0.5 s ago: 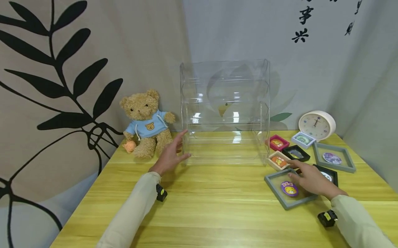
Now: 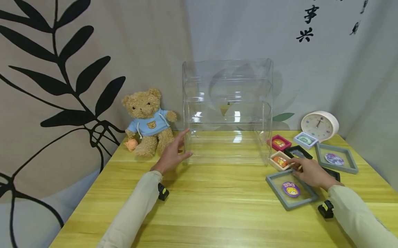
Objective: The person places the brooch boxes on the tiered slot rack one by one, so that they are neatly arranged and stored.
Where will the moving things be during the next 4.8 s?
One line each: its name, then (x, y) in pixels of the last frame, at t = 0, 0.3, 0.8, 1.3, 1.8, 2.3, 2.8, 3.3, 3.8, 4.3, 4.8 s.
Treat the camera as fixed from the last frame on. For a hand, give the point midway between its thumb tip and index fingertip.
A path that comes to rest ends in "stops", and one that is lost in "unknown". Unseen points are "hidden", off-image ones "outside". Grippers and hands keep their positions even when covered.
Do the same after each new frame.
gray brooch box with purple and yellow badge: (292, 189) (293, 189) (295, 186) (293, 186) (282, 163) (264, 127) (251, 81) (240, 53) (229, 59) (226, 63) (216, 63)
right hand: (286, 169) (288, 167) (290, 165) (287, 163) (286, 147) (271, 110) (258, 63) (246, 37) (233, 48) (235, 52) (224, 55)

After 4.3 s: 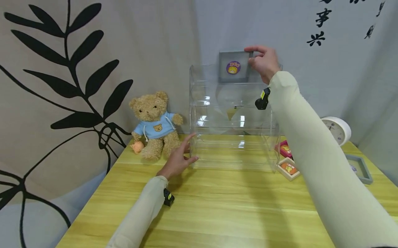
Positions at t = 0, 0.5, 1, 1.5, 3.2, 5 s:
gray brooch box with purple and yellow badge: (234, 67) (224, 66) (215, 67) stops
gray brooch box with lilac patterned badge: (354, 168) (354, 168) (354, 168) hidden hidden (355, 132)
right hand: (243, 55) (232, 59) (222, 71) (256, 100) unknown

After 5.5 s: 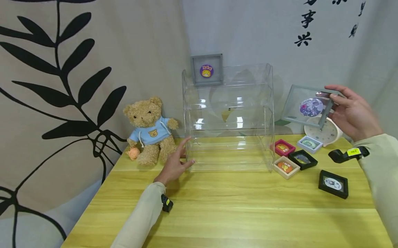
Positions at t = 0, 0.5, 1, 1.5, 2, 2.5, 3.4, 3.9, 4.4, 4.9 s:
gray brooch box with lilac patterned badge: (310, 107) (282, 87) (257, 67) (246, 58) (243, 63) (240, 67) stops
right hand: (324, 91) (291, 68) (261, 51) (247, 43) (243, 47) (242, 54) (249, 58) (274, 77) (290, 114) (292, 143)

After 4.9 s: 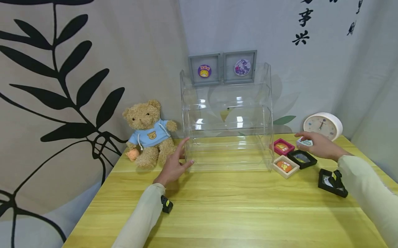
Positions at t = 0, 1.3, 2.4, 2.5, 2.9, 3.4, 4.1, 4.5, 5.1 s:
black brooch box with blue and yellow badge: (302, 159) (302, 159) (294, 127) (290, 124) (273, 116) (253, 97) (229, 86) (220, 91) (212, 97)
right hand: (291, 142) (302, 159) (292, 128) (289, 125) (277, 114) (255, 95) (230, 85) (221, 89) (215, 92)

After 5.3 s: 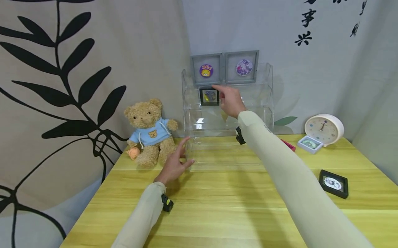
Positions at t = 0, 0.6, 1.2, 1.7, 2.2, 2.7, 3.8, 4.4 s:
black brooch box with white badge: (333, 184) (333, 184) (333, 184) (333, 184) (333, 183) (328, 178) (281, 138) (250, 105)
right hand: (215, 93) (228, 99) (295, 146) (336, 178) (337, 186) (326, 176) (281, 138) (252, 105)

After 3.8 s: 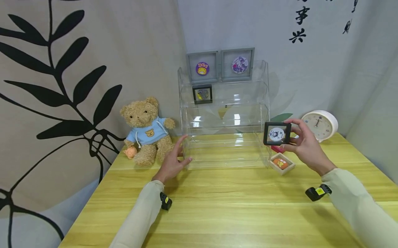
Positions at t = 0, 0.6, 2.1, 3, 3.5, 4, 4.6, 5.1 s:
black brooch box with white badge: (277, 134) (247, 102) (232, 92) stops
cream brooch box with orange badge: (281, 163) (281, 163) (281, 163) (281, 163) (281, 163) (282, 166) (284, 158) (287, 156)
right hand: (278, 134) (248, 103) (237, 89) (274, 140) (274, 155) (278, 160) (283, 152) (285, 148)

